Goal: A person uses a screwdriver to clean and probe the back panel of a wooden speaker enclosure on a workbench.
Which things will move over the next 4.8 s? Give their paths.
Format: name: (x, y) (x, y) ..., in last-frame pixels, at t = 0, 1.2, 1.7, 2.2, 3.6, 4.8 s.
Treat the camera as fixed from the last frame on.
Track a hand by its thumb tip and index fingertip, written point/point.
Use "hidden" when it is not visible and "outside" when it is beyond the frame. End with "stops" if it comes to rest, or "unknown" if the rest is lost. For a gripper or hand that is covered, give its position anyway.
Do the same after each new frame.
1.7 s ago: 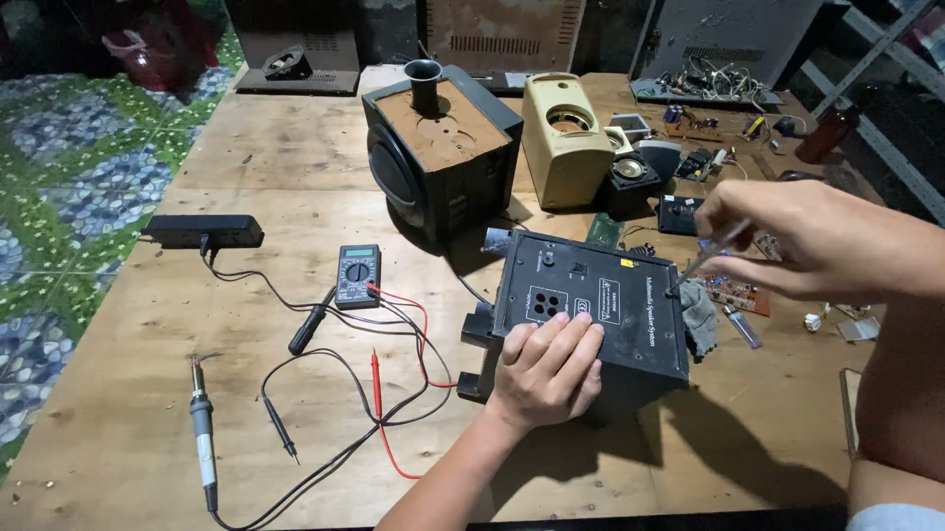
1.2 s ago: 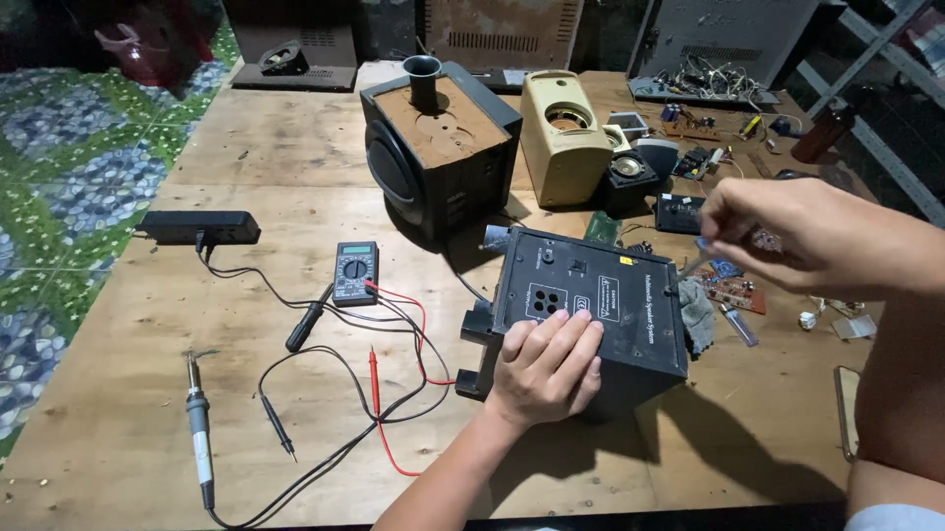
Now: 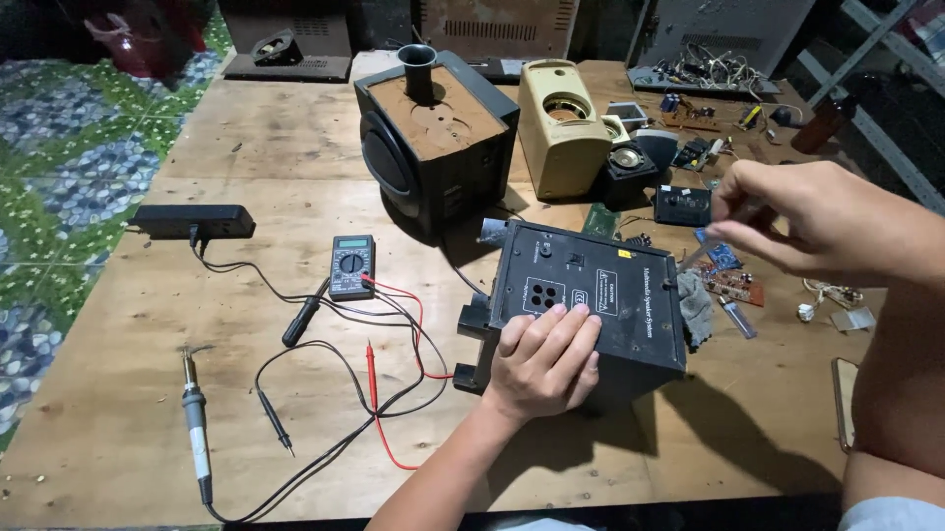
clear-handled tester screwdriver: (712, 243) hidden hidden (682, 276) hidden hidden
right hand: (720, 238)/(728, 226) (663, 293)/(658, 282) (679, 282)/(669, 277) (666, 288)/(665, 265) (693, 355)/(685, 337) (637, 262)/(625, 250)

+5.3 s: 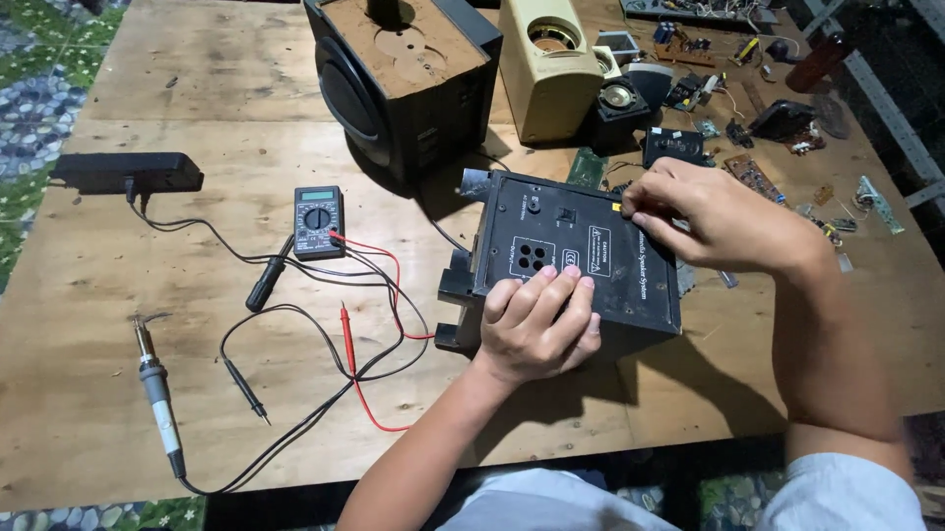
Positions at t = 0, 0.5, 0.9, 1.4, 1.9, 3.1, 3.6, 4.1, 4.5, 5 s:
clear-handled tester screwdriver: hidden hidden (666, 178) (659, 173) hidden (701, 375) (652, 492) hidden hidden hidden
right hand: (637, 221)/(629, 210) (644, 238)/(660, 245) (646, 219)/(615, 194) (643, 218)/(632, 203) (641, 222)/(660, 221) (672, 376)/(677, 370) (668, 490)/(661, 493) (631, 519)/(624, 515) (656, 500)/(662, 506) (679, 481)/(705, 478)

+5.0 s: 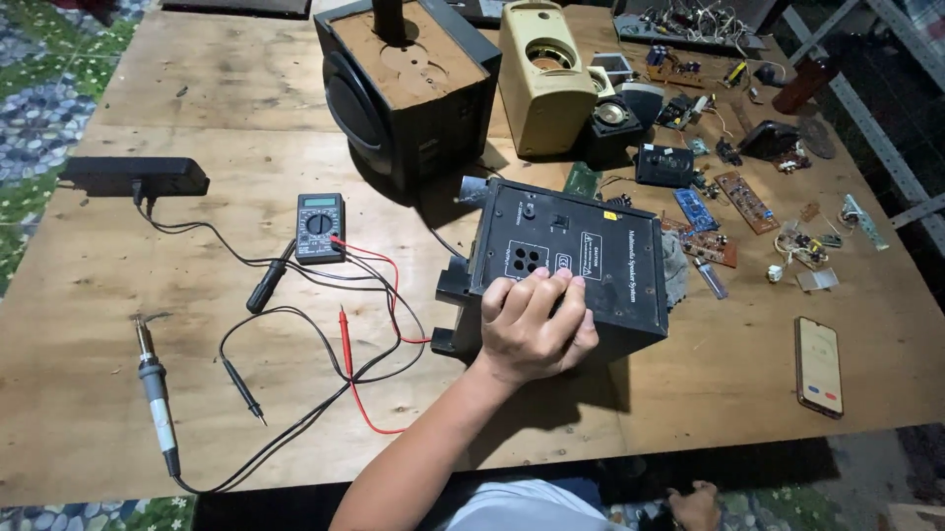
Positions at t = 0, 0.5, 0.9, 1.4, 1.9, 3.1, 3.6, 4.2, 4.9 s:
clear-handled tester screwdriver: hidden hidden hidden (705, 445) (800, 205) (669, 168) (665, 167) (669, 167) (659, 168)
right hand: (671, 492)/(697, 490) (671, 487)/(676, 482) (647, 471)/(652, 485) (694, 451)/(674, 470) (860, 164)/(816, 158) (700, 112)/(678, 110) (678, 109)/(671, 120) (671, 115)/(692, 147) (653, 150)/(674, 133)

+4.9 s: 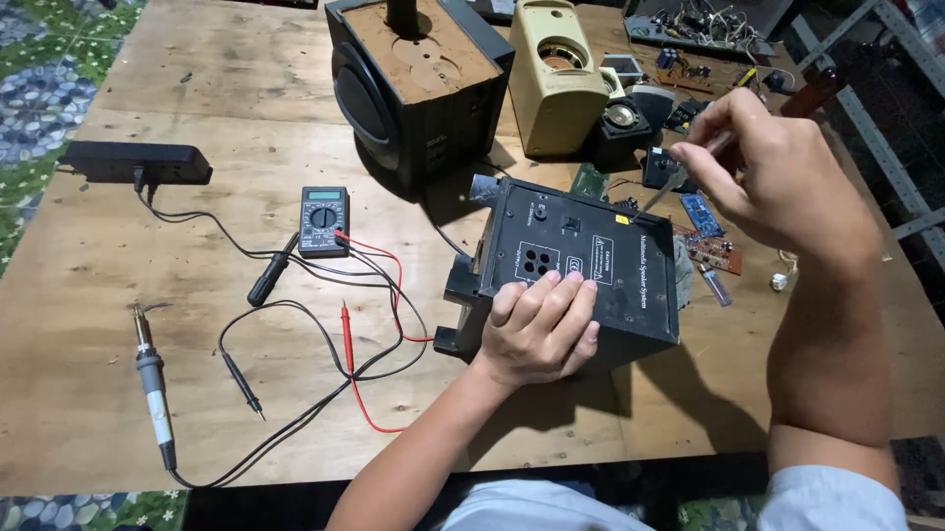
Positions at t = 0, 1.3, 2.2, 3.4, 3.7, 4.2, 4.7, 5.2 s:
clear-handled tester screwdriver: (684, 173) (688, 169) (683, 180) (713, 229) (780, 215) (664, 217) (629, 210) (636, 207)
right hand: (679, 154)/(701, 138) (675, 195)/(688, 144) (688, 180)/(700, 155) (723, 219)/(727, 224) (818, 181)/(808, 197) (652, 237)/(637, 219) (648, 240)/(627, 207) (651, 233)/(649, 212)

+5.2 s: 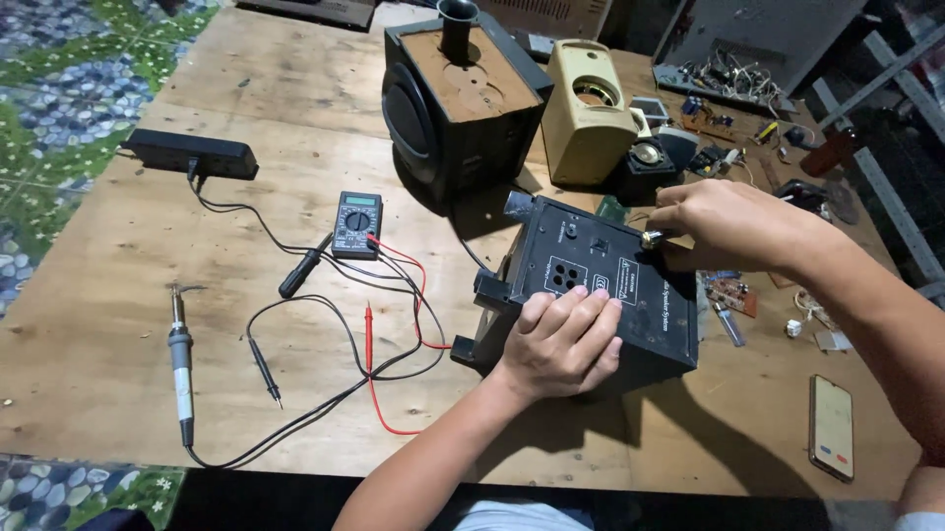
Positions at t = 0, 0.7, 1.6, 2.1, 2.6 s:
clear-handled tester screwdriver: (656, 236) (654, 230) (673, 243) (676, 242) (747, 243)
right hand: (669, 261)/(667, 241) (660, 263)/(638, 233) (678, 274)/(655, 243) (656, 260)/(643, 237) (721, 244)/(714, 233)

